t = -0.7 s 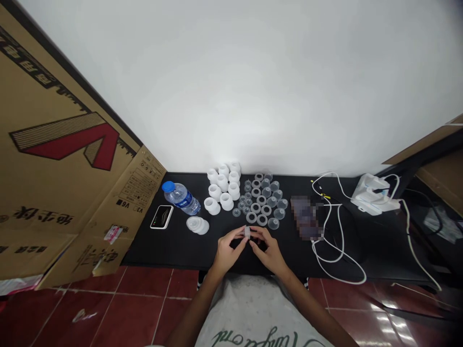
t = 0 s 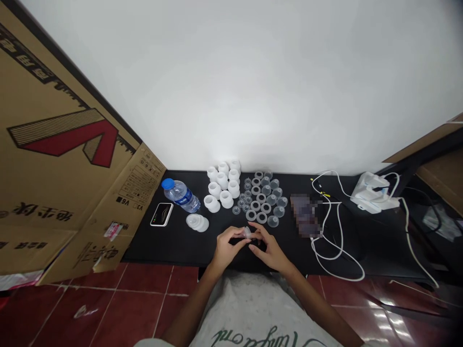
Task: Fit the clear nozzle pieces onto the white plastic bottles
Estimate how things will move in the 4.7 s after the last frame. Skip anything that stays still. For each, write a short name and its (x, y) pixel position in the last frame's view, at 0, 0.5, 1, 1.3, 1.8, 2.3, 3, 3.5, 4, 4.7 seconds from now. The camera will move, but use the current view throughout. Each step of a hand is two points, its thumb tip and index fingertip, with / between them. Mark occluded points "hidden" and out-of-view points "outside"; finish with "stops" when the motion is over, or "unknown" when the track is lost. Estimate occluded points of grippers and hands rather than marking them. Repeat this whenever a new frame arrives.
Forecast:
translucent screw collar ring: (247, 232) (248, 236) (246, 232) (249, 233) (243, 241) (247, 236) (248, 232) (248, 236) (250, 233) (254, 227)
clear nipple nozzle: (247, 233) (246, 237) (244, 233) (246, 234) (241, 242) (247, 236) (248, 232) (249, 236) (252, 234) (259, 229)
white plastic bottle: (211, 203) (211, 203) (211, 203) (211, 203) (211, 203) (212, 204) (230, 222) (229, 223) (227, 226) (232, 224)
left hand: (249, 240)/(245, 232) (250, 243)/(247, 235) (245, 239)/(245, 230) (244, 236)/(248, 230) (237, 241)/(238, 241) (220, 210)/(213, 196) (234, 224)/(232, 213) (236, 224)/(229, 215) (236, 231)/(232, 223) (231, 232)/(226, 220)
right hand: (250, 246)/(250, 223) (250, 247)/(248, 226) (249, 240)/(247, 227) (249, 240)/(249, 227) (242, 247)/(241, 239) (249, 240)/(249, 234) (251, 238)/(250, 230) (250, 239)/(246, 233) (254, 235)/(254, 235) (262, 230)/(261, 231)

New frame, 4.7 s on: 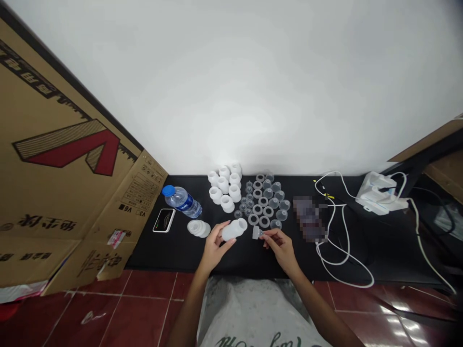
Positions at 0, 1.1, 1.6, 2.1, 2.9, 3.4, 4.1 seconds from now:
white plastic bottle: (234, 229) (237, 231) (236, 234) (236, 233) (239, 236) (240, 237) (242, 239)
right hand: (264, 236)/(264, 236) (263, 236)/(262, 234) (262, 238)/(260, 236) (262, 237)/(261, 238) (264, 236)/(266, 250) (261, 240)/(261, 240) (254, 248)/(255, 234)

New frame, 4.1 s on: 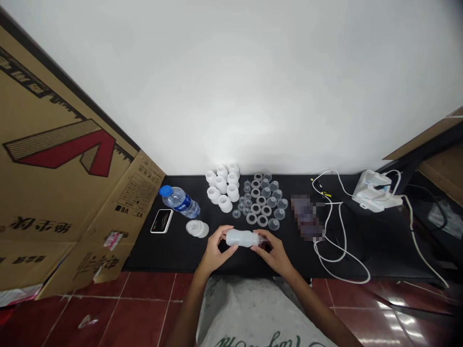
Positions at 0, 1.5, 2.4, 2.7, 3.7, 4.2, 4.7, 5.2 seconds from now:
clear plastic cap: (273, 224) (273, 224) (273, 224) (273, 224) (276, 229) (259, 234) (264, 233) (265, 236)
right hand: (252, 247)/(253, 233) (254, 244)/(256, 229) (257, 239)/(255, 234) (254, 246)/(254, 240) (281, 227)/(282, 229) (263, 237)/(264, 232) (269, 238)/(268, 235) (270, 240)/(272, 239)

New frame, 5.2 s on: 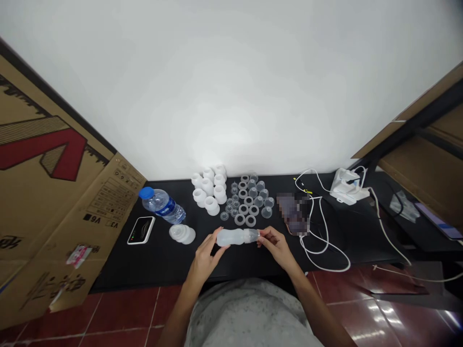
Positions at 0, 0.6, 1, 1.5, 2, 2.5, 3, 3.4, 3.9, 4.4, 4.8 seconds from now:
translucent screw collar ring: (247, 235) (246, 236) (247, 235) (240, 233) (233, 219) (203, 219) (193, 228) stops
clear nipple nozzle: (253, 235) (253, 236) (253, 235) (246, 231) (236, 214) (203, 217) (191, 226) stops
white plastic bottle: (231, 237) (232, 239) (232, 237) (231, 238) (227, 230) (205, 223) (199, 230) stops
clear plastic cap: (254, 235) (253, 236) (254, 234) (248, 230) (237, 214) (203, 216) (191, 226) stops
translucent screw collar ring: (239, 220) (239, 220) (239, 220) (239, 220) (239, 220) (239, 220) (239, 220) (238, 221) (234, 229) (229, 238) (229, 238)
clear nipple nozzle: (224, 216) (224, 216) (224, 216) (224, 216) (224, 216) (224, 216) (224, 216) (224, 216) (223, 216) (224, 215) (243, 222)
left hand: (224, 245)/(223, 228) (226, 247)/(223, 229) (225, 246)/(222, 229) (227, 248)/(221, 231) (227, 243)/(218, 236) (223, 245)/(222, 256) (222, 247)/(222, 254) (225, 244)/(221, 257) (226, 246)/(227, 249) (228, 245)/(231, 240) (228, 244)/(231, 239)
right hand: (258, 238)/(260, 238) (255, 238)/(258, 238) (257, 235)/(255, 232) (243, 235)/(244, 226) (228, 227)/(232, 214) (203, 226)/(202, 212) (200, 232)/(200, 217) (240, 227)/(237, 228) (225, 214)/(223, 217) (225, 214)/(225, 217) (239, 219)/(237, 221)

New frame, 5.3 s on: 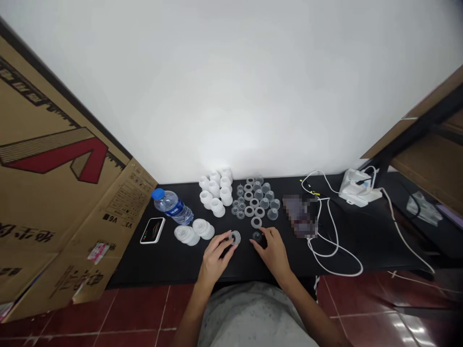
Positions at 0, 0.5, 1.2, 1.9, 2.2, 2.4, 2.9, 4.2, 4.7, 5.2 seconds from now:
translucent screw collar ring: (235, 237) (246, 236) (248, 236) (251, 240) (251, 237) (251, 237) (249, 240) (253, 239) (258, 234) (259, 242)
clear nipple nozzle: (257, 236) (257, 236) (251, 237) (248, 241) (247, 239) (247, 239) (246, 240) (248, 239) (258, 235) (260, 239)
white plastic bottle: (218, 207) (218, 207) (218, 207) (218, 207) (218, 207) (218, 207) (218, 207) (218, 207) (218, 206) (234, 230)
left hand: (233, 247)/(236, 241) (244, 244)/(245, 241) (245, 243)/(243, 234) (244, 243)/(249, 241) (242, 242)/(246, 242) (241, 241)/(246, 241) (240, 240)/(243, 241) (239, 242)/(243, 240) (228, 226)/(226, 211) (239, 227)/(240, 216)
right hand: (255, 237)/(256, 230) (257, 237)/(254, 232) (254, 240)/(254, 233) (248, 248)/(248, 233) (247, 244)/(250, 232) (247, 245)/(250, 232) (247, 247)/(249, 235) (249, 245)/(252, 233) (256, 239)/(255, 232) (262, 234)/(259, 236)

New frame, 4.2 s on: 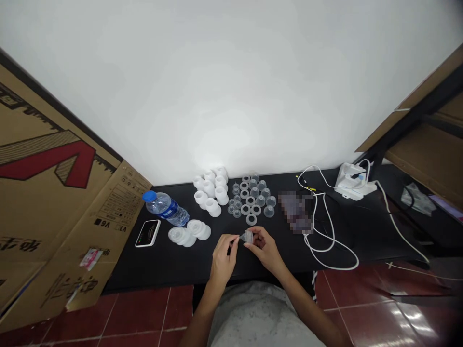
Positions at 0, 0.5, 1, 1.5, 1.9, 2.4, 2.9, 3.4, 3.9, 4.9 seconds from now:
translucent screw collar ring: (249, 237) (253, 232) (254, 240) (252, 239) (254, 226) (248, 232) (245, 234) (248, 240) (251, 239) (254, 238)
clear nipple nozzle: (244, 237) (253, 233) (256, 237) (256, 236) (258, 231) (254, 232) (252, 235) (254, 241) (256, 240) (259, 238)
white plastic bottle: (213, 207) (213, 206) (231, 229) (228, 232) (230, 235) (227, 232) (227, 233) (231, 237) (235, 238) (238, 241)
left hand: (235, 241)/(239, 239) (222, 226)/(220, 211) (234, 226)/(235, 215) (235, 237)/(231, 228) (228, 238)/(224, 229) (223, 236)/(216, 224) (224, 238)/(217, 225) (228, 240)/(222, 226) (231, 243)/(224, 228) (237, 248)/(233, 235)
right hand: (245, 243)/(249, 232) (251, 237)/(251, 230) (258, 232)/(255, 234) (258, 232)/(256, 234) (260, 230)/(262, 232) (252, 237)/(254, 233) (250, 239)/(253, 238) (256, 232)/(257, 252) (257, 233)/(259, 252) (258, 232)/(262, 247)

